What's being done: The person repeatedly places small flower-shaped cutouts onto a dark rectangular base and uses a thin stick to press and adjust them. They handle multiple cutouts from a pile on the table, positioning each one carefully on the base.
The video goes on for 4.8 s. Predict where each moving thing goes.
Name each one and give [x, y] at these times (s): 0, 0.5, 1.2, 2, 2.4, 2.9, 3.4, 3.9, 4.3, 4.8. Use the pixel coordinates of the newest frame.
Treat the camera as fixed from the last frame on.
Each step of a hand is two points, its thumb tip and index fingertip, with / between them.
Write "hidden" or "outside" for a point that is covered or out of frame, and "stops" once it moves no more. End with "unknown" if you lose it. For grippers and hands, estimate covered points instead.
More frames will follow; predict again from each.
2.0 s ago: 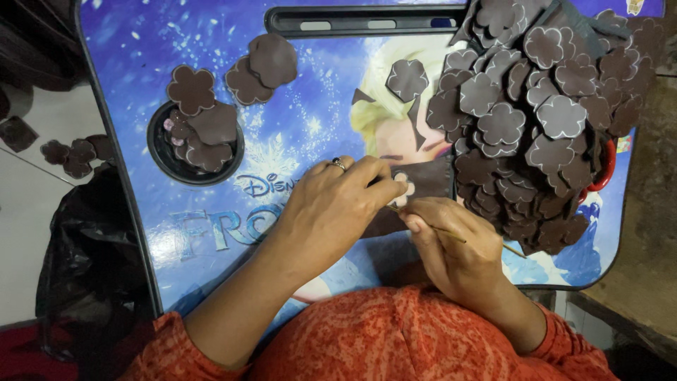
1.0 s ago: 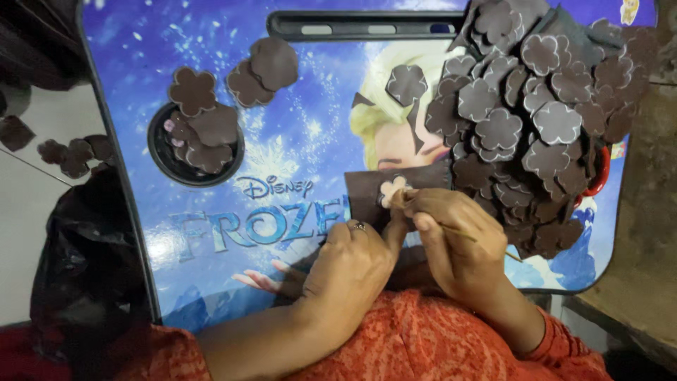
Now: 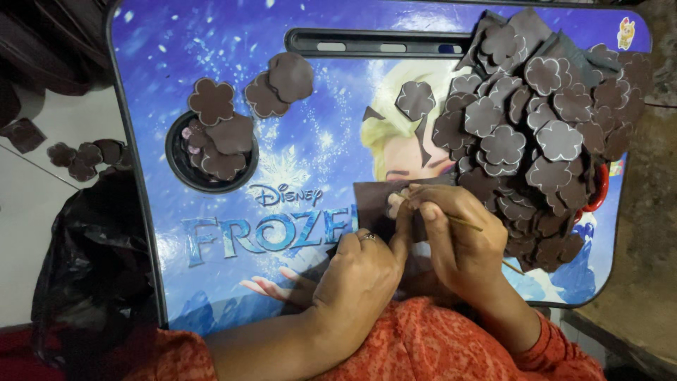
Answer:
pale pink flower template: [400, 202] [400, 202] [400, 202] [389, 207] [377, 191] [361, 161] [426, 206] [440, 218] [415, 209] [400, 210]
thin yellowish stick: [450, 215] [450, 216] [467, 210] [454, 226] [451, 209] [461, 206] [465, 206] [470, 207] [473, 208] [445, 212]
dark brown flower cutout: hidden hidden [398, 204] [398, 203] [398, 202] [403, 192] [409, 181] [400, 197] [393, 209] [387, 211]
left hand: [380, 250]/[398, 205] [379, 253]/[397, 206] [384, 247]/[401, 201] [393, 215]/[391, 189] [379, 196]/[376, 157] [359, 168]/[360, 141] [404, 210]/[398, 185] [394, 196]/[391, 187] [379, 217]/[375, 189] [383, 231]/[380, 203]
right hand: [428, 200]/[422, 198] [427, 200]/[425, 197] [454, 195]/[444, 193] [466, 220]/[443, 213] [420, 206]/[422, 194] [432, 207]/[436, 193] [445, 207]/[443, 199] [459, 219]/[456, 210] [434, 208]/[435, 199] [417, 209]/[418, 200]

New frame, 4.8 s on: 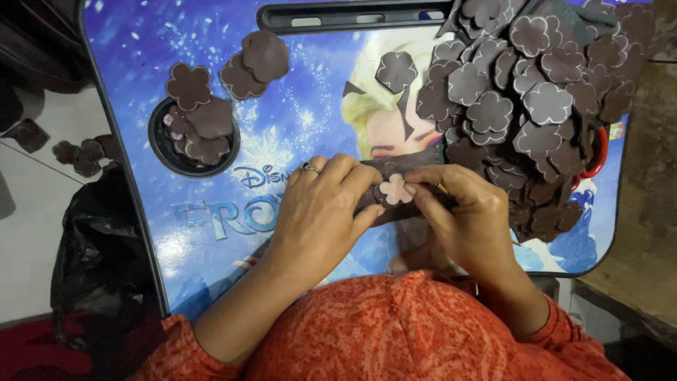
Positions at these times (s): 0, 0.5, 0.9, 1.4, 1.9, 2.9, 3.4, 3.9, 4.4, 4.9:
thin yellowish stick: [441, 188] [428, 196] [424, 198] [432, 205] [434, 201] [433, 202] [433, 202] [433, 201] [455, 208] [438, 193]
left hand: [379, 211]/[374, 183] [380, 210]/[375, 181] [386, 199]/[370, 187] [382, 200]/[369, 190] [379, 199]/[370, 191] [376, 208]/[367, 194] [378, 208]/[369, 192] [377, 207]/[391, 184] [375, 230]/[389, 190] [381, 230]/[388, 199]
right hand: [413, 188]/[413, 179] [408, 190]/[409, 178] [408, 192]/[408, 177] [411, 203]/[410, 180] [410, 199]/[410, 176] [405, 211]/[408, 179] [405, 210]/[409, 180] [408, 212]/[413, 181] [431, 199]/[422, 190] [413, 188]/[407, 187]

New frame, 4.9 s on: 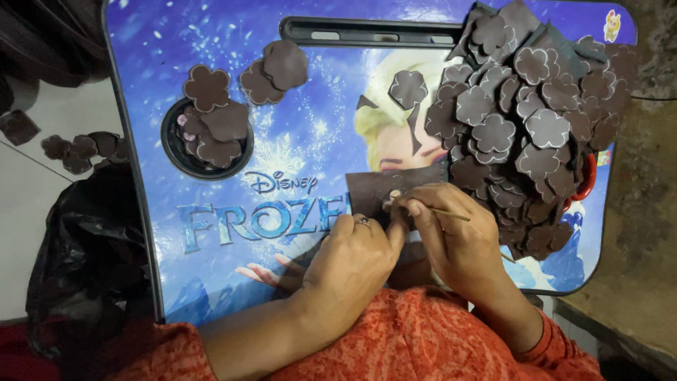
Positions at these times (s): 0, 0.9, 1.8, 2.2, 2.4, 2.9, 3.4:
pale pink flower template: [395, 199] [393, 202] [362, 178] [331, 138] [331, 139] [336, 142] [350, 150]
thin yellowish stick: [437, 208] [442, 206] [431, 191] [416, 180] [402, 179] [387, 164] hidden
dark brown flower cutout: [392, 202] [392, 205] [390, 187] [380, 179] [378, 177] [390, 149] [404, 117]
left hand: [377, 242]/[386, 212] [375, 240]/[385, 215] [374, 183]/[379, 146] [331, 143]/[331, 114] [335, 140]/[334, 121] [344, 145]/[338, 129] [353, 152]/[352, 137]
right hand: [412, 202]/[407, 200] [416, 197]/[410, 197] [411, 204]/[413, 174] [396, 191]/[402, 165] [382, 192]/[392, 160] [383, 194]/[388, 162] [400, 161]/[414, 122]

